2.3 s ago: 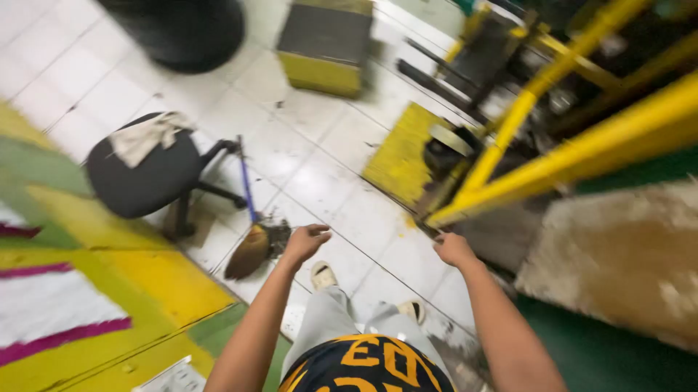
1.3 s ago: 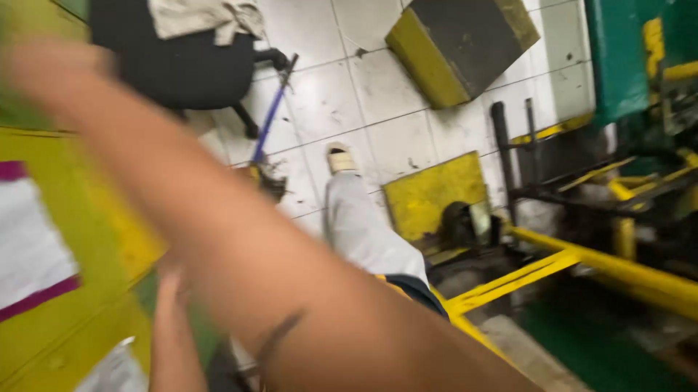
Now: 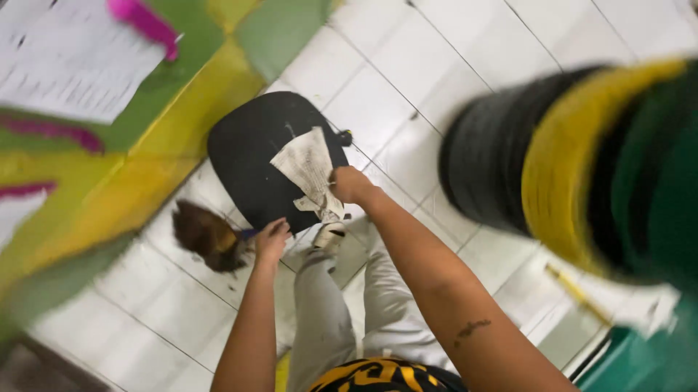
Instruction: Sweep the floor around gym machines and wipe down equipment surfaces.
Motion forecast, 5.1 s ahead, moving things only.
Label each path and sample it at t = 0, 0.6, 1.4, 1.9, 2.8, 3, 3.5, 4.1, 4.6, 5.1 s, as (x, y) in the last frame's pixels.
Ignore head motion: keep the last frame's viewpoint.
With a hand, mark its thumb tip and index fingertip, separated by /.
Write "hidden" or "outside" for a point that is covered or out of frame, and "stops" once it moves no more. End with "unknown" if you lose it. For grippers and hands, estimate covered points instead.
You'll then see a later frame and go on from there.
short broom with blue handle and brown bristles: (242, 234) (242, 234) (242, 234) (237, 247) outside outside (262, 351) outside (178, 391) (186, 368)
left hand: (285, 223)/(284, 218) (329, 279)/(329, 276) (323, 223)/(323, 229) (308, 223)/(310, 227) (273, 347)/(282, 332) (274, 376)/(287, 360) outside outside outside outside
right hand: (331, 186)/(331, 182) (334, 195)/(327, 181) (327, 197)/(307, 179) (329, 191)/(307, 172) (309, 346)/(313, 348) outside (285, 353)/(289, 342) outside outside outside

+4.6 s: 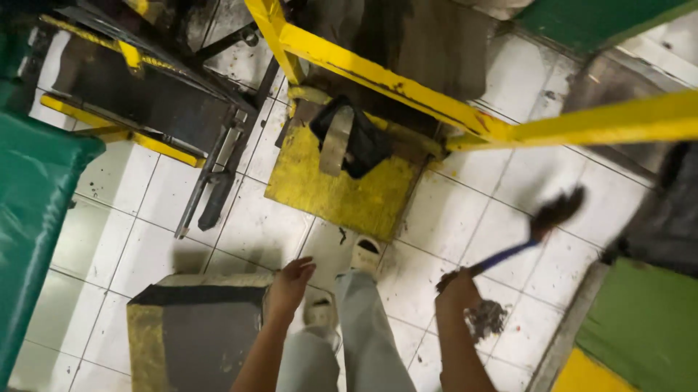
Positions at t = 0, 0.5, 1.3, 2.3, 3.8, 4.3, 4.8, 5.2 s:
short broom with blue handle and brown bristles: (515, 249) (486, 221) stops
black rectangular tray holding a metal blade: (350, 137) (350, 137) (383, 180) (388, 198) outside outside outside outside
round black pan: (345, 161) (345, 161) (345, 161) (309, 148) outside outside outside outside
left hand: (311, 268)/(310, 260) (316, 215)/(317, 210) (308, 179)/(307, 184) (287, 172)/(281, 183) outside outside outside outside
right hand: (451, 268)/(449, 271) (426, 197)/(424, 193) (398, 218)/(397, 223) (413, 238)/(413, 244) (463, 40)/(459, 44) (391, 31)/(394, 30) (333, 7)/(333, 6) outside

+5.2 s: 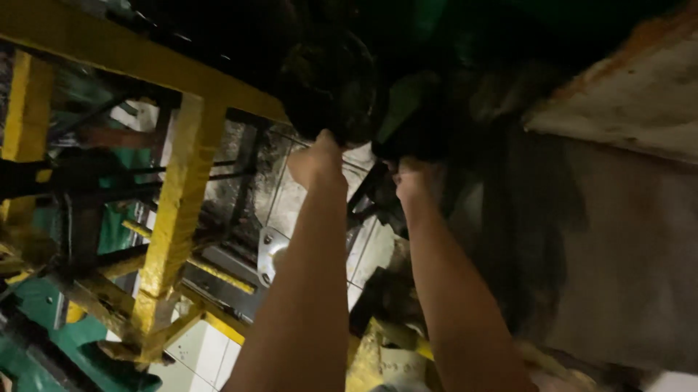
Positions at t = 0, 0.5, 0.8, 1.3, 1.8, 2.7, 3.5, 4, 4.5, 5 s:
black rectangular tray holding a metal blade: (412, 114) (425, 95) (425, 95) hidden hidden hidden hidden hidden hidden hidden
round black pan: (330, 87) (355, 105) (375, 113) (384, 125) (402, 125) stops
left hand: (327, 132)/(321, 151) (345, 142)/(341, 157) (357, 130)/(352, 143) (376, 134)/(375, 136) (439, 181)/(425, 189) outside outside outside outside outside
right hand: (395, 154)/(392, 155) (386, 206)/(383, 194) (410, 218)/(406, 207) (418, 217)/(411, 208) (456, 251)/(450, 251) outside outside outside outside outside

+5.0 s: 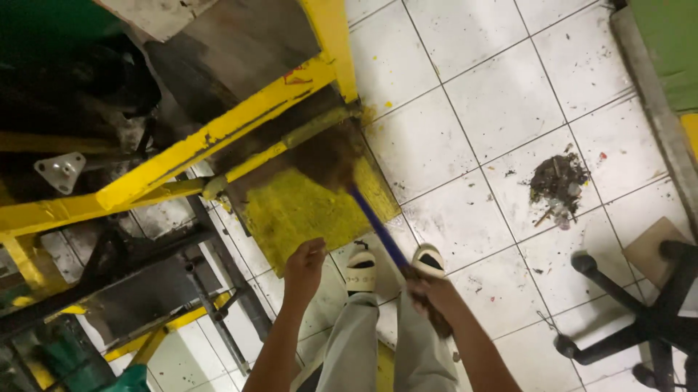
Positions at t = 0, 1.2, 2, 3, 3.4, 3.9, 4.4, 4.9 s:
short broom with blue handle and brown bristles: (363, 207) (433, 200) (434, 223) (457, 149) (424, 99) (429, 14) outside outside
left hand: (322, 252)/(321, 243) (387, 236)/(383, 236) (399, 248)/(396, 251) (453, 192)/(447, 191) (433, 120)/(428, 115) (401, 70)/(400, 77) (393, 35)/(386, 36) (383, 54)/(378, 55)
right hand: (409, 283)/(410, 290) (432, 276)/(433, 263) (459, 292)/(453, 291) (502, 273)/(494, 244) (479, 138)/(468, 139) (451, 124)/(448, 113) (486, 1)/(475, 7) outside

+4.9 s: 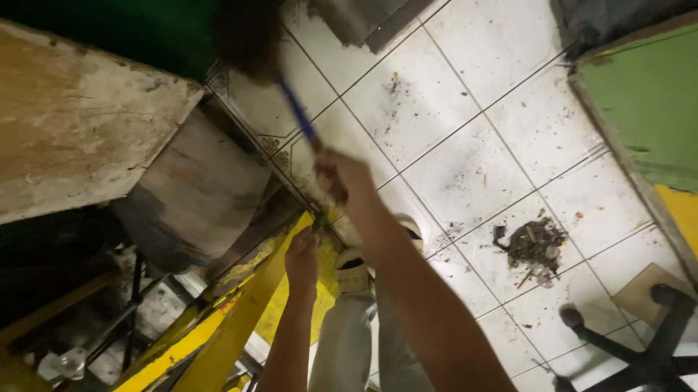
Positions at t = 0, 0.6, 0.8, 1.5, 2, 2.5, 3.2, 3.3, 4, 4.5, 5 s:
short broom with blue handle and brown bristles: (288, 94) (353, 64) (323, 54) (393, 78) (353, 123) (373, 151) (344, 168) (350, 179) (392, 300) (516, 332) (401, 314)
left hand: (315, 236)/(312, 228) (330, 235)/(331, 226) (332, 226)/(335, 215) (339, 223)/(343, 217) (329, 230)/(332, 225) (328, 232)/(333, 234) (344, 216)/(356, 206) (352, 226)/(361, 213) (365, 314)/(364, 302) (368, 341)/(366, 327) (389, 333)/(385, 321)
right hand: (320, 157)/(312, 168) (342, 159)/(335, 164) (348, 166)/(339, 164) (399, 140)/(392, 149) (349, 188)/(346, 191) (404, 226)/(395, 218) (380, 274)/(376, 252) (387, 263)/(384, 246) outside/(395, 383) outside (419, 382)/(412, 381)

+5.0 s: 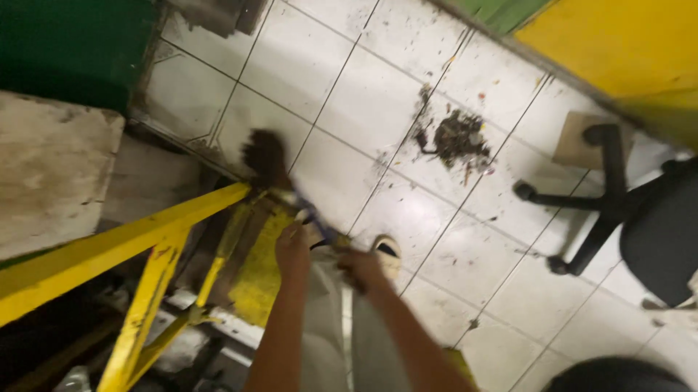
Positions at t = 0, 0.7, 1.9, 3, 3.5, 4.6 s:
short broom with blue handle and brown bristles: (303, 205) (314, 118) (154, 23) outside outside (372, 2)
left hand: (301, 227)/(300, 223) (300, 203)/(317, 206) (218, 117)/(232, 120) (242, 106)/(250, 108) (288, 13)/(294, 17) (271, 63)/(278, 55)
right hand: (341, 259)/(338, 263) (357, 274)/(364, 249) (248, 114)/(252, 104) (299, 29)/outside (299, 26)/outside (380, 115)/(387, 119)

